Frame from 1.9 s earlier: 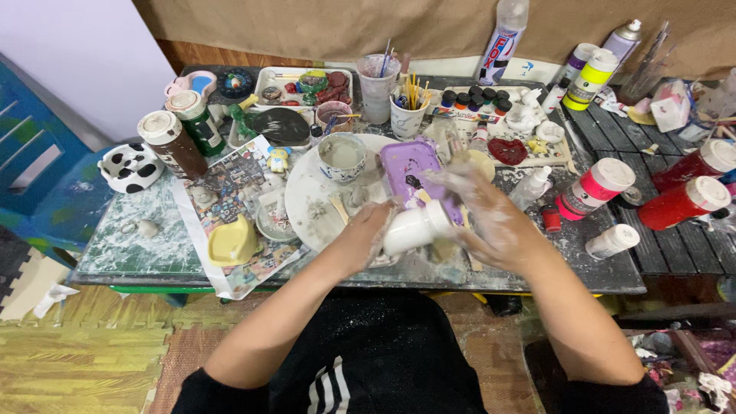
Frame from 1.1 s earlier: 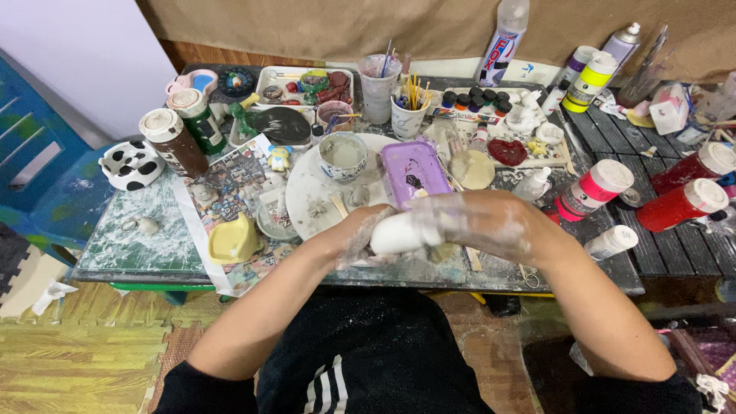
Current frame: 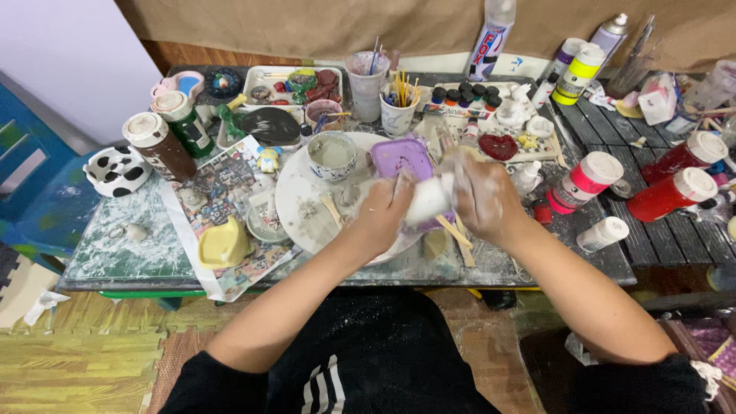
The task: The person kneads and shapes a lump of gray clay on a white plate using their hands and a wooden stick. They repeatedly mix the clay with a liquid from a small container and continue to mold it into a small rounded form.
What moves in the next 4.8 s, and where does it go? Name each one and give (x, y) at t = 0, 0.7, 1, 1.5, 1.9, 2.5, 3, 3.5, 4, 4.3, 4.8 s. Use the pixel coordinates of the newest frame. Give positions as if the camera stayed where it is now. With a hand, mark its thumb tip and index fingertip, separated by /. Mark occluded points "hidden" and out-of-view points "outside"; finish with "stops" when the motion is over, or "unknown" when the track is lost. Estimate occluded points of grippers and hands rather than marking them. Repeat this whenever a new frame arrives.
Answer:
white paint bottle: (428, 199) (484, 165) (494, 213) stops
rounded gray clay figure: hidden (362, 231) (363, 231) (362, 230) (403, 249) (326, 232) (291, 233) (282, 235) (274, 236) stops
small gray clay piece: (347, 194) (347, 194) (347, 194) (347, 194) (347, 194) (347, 194) (347, 194) (355, 198) (315, 187) (315, 187) (311, 183)
left hand: (410, 207)/(413, 191) (377, 231)/(376, 187) (360, 255)/(362, 213) (369, 246)/(368, 212) (402, 262)/(401, 228) (346, 242)/(324, 215) (312, 236)/(283, 214) (305, 236)/(276, 215) (293, 239)/(262, 221) stops
right hand: (449, 184)/(441, 165) (507, 156)/(513, 146) (490, 204)/(503, 193) (500, 202)/(509, 185) (418, 261)/(413, 226) (380, 218)/(381, 194) (361, 211)/(365, 181) (367, 212)/(371, 183) (328, 200)/(318, 172) (321, 200)/(313, 175) (339, 175)/(331, 158)

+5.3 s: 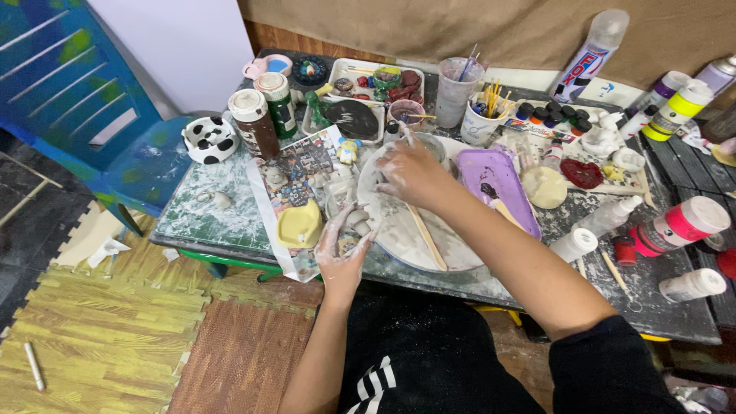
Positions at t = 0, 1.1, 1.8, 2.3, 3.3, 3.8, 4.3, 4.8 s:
rounded gray clay figure: (357, 224) (352, 227) (425, 197) (411, 215) (422, 218) (419, 208) (419, 209) (424, 215)
blue-handled paintbrush: hidden hidden (463, 69) (459, 83) (452, 112) (474, 76) (472, 76) (492, 93)
translucent plastic cup: (457, 92) (457, 92) (457, 92) (448, 97) (455, 109) stops
left hand: (372, 235)/(352, 207) (368, 236)/(348, 210) (432, 217)/(423, 180) (418, 235)/(409, 196) (430, 240)/(423, 197) (426, 230)/(421, 187) (427, 229)/(420, 187) (430, 237)/(427, 197)
right hand: (379, 193)/(378, 171) (391, 171)/(386, 166) (499, 98)/(506, 81) (433, 108)/(462, 48) (459, 97)/(457, 88) (509, 30)/(502, 25) (494, 42)/(491, 36) (522, 65)/(521, 58)

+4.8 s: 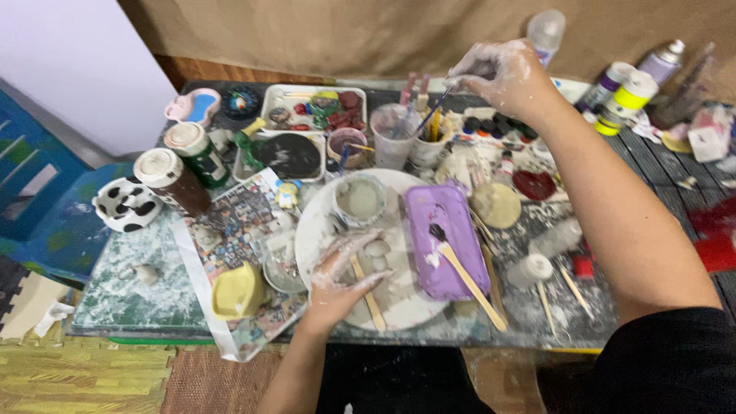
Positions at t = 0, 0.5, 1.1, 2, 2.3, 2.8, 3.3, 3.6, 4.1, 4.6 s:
rounded gray clay figure: (376, 254) (381, 273) (445, 309) (395, 303) (358, 298) (365, 285) (371, 293) stops
blue-handled paintbrush: (432, 113) (516, 145) (465, 259) (419, 290) (455, 268) (433, 281) (435, 272) (432, 274) (454, 284) (506, 300)
left hand: (386, 276)/(376, 236) (391, 291)/(383, 253) (449, 327)/(456, 302) (413, 310)/(420, 303) (365, 316)/(370, 291) (373, 309)/(365, 270) (376, 316)/(372, 276) stops
right hand: (460, 79)/(458, 72) (575, 115)/(577, 107) (540, 313)/(513, 302) (469, 293)/(471, 276) (524, 279)/(514, 271) (448, 274)/(442, 263) (461, 274)/(448, 257) (453, 283)/(440, 272) (479, 292)/(465, 286) (523, 291)/(503, 291)

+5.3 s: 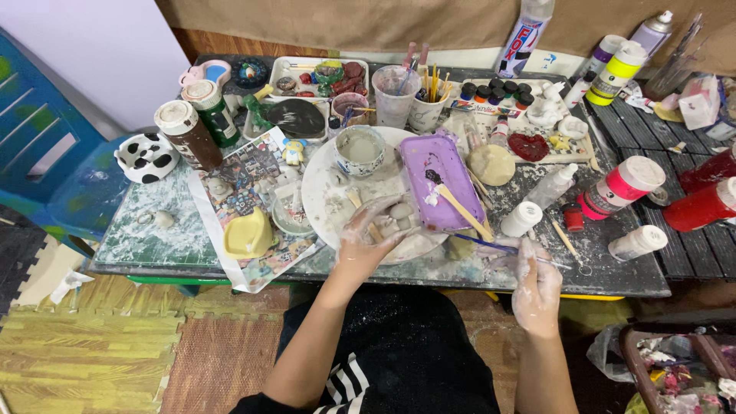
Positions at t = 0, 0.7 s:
blue-handled paintbrush: (497, 245) (468, 263)
right hand: (525, 251)/(500, 252) (486, 271)/(473, 260)

